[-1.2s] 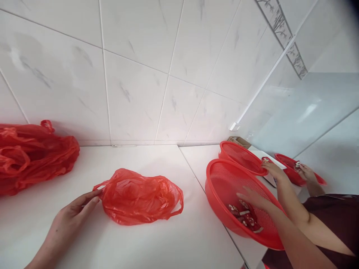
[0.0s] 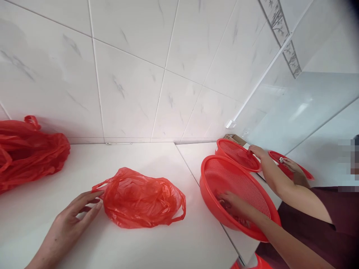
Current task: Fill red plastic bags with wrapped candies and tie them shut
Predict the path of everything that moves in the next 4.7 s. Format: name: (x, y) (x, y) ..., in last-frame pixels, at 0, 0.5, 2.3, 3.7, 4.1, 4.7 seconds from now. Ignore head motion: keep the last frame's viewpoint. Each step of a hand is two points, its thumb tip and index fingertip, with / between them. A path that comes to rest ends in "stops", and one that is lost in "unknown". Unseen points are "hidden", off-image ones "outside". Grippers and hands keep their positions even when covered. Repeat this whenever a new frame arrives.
red plastic bag: (142, 200) (148, 203) (144, 199) (148, 202) (147, 203) (146, 192)
handful of wrapped candies: hidden (224, 179) (145, 195) (145, 195) (145, 195) (145, 188)
few wrapped candies: (245, 222) (245, 222) (227, 194) (132, 197) (132, 197) (131, 190)
left hand: (101, 205)/(103, 196) (105, 205)/(110, 189) (101, 205)/(103, 190) (100, 205)/(107, 192) (99, 205)/(106, 193) (90, 181)/(98, 170)

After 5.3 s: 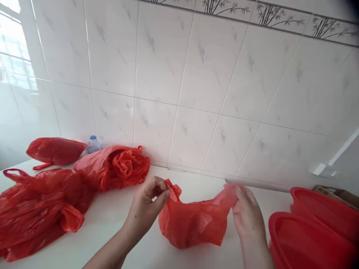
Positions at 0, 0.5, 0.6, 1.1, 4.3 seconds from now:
red plastic bag: (195, 220) (189, 225) (189, 224) (193, 223) (188, 235)
left hand: (168, 190)/(164, 192) (187, 193)/(185, 193) (192, 196)/(192, 194) (189, 206)/(196, 210) outside/(204, 254)
right hand: (238, 185)/(236, 186) (211, 187)/(201, 180) (195, 197)/(188, 189) (198, 188)/(187, 196) (197, 218)/(195, 221)

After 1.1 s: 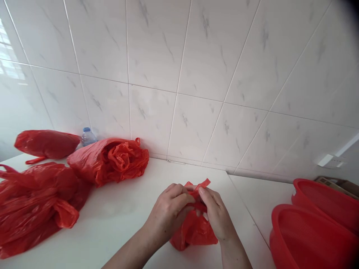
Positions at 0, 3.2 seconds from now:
red plastic bag: (194, 223) (188, 230)
left hand: (189, 203)/(198, 207) outside/(205, 249)
right hand: (200, 185)/(187, 192) (198, 213)/(196, 215)

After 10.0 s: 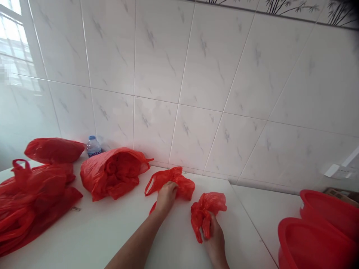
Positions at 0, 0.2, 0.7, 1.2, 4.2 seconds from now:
red plastic bag: (171, 183) (174, 189) (162, 185) (178, 225) (192, 259)
red plastic bag: (200, 219) (199, 216) (177, 188) (160, 179) (160, 179)
crumpled red plastic bag: (213, 203) (214, 202) (193, 178) (185, 177) (185, 177)
left hand: (179, 186)/(177, 181) (165, 175)/(167, 176) (154, 181)/(154, 185) (166, 216)/(174, 215) outside/(185, 264)
right hand: (202, 222)/(202, 213) (201, 223)/(203, 210) (181, 197)/(188, 182) (192, 230)/(193, 218) (225, 228)/(209, 229)

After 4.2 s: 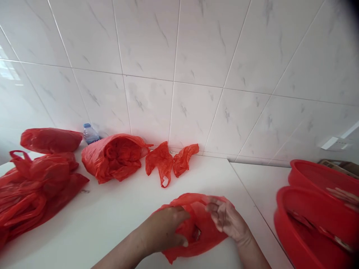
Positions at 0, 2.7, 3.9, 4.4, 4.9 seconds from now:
red plastic bag: (194, 224) (192, 217) stops
handful of wrapped candies: hidden (309, 207) (190, 201) stops
few wrapped candies: hidden outside outside (340, 263) (310, 225)
left hand: (183, 246)/(187, 228) (172, 205)/(176, 198) stops
right hand: (223, 199)/(208, 201) (304, 210)/(294, 201) unknown

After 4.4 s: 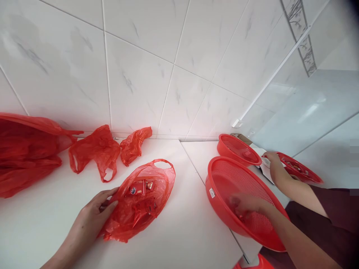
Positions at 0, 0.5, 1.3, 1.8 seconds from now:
few wrapped candies: (234, 192) (224, 176) (145, 191) (145, 191)
left hand: (117, 200)/(120, 190) (117, 201)/(122, 190) (112, 200)/(118, 189) (107, 254)/(120, 233)

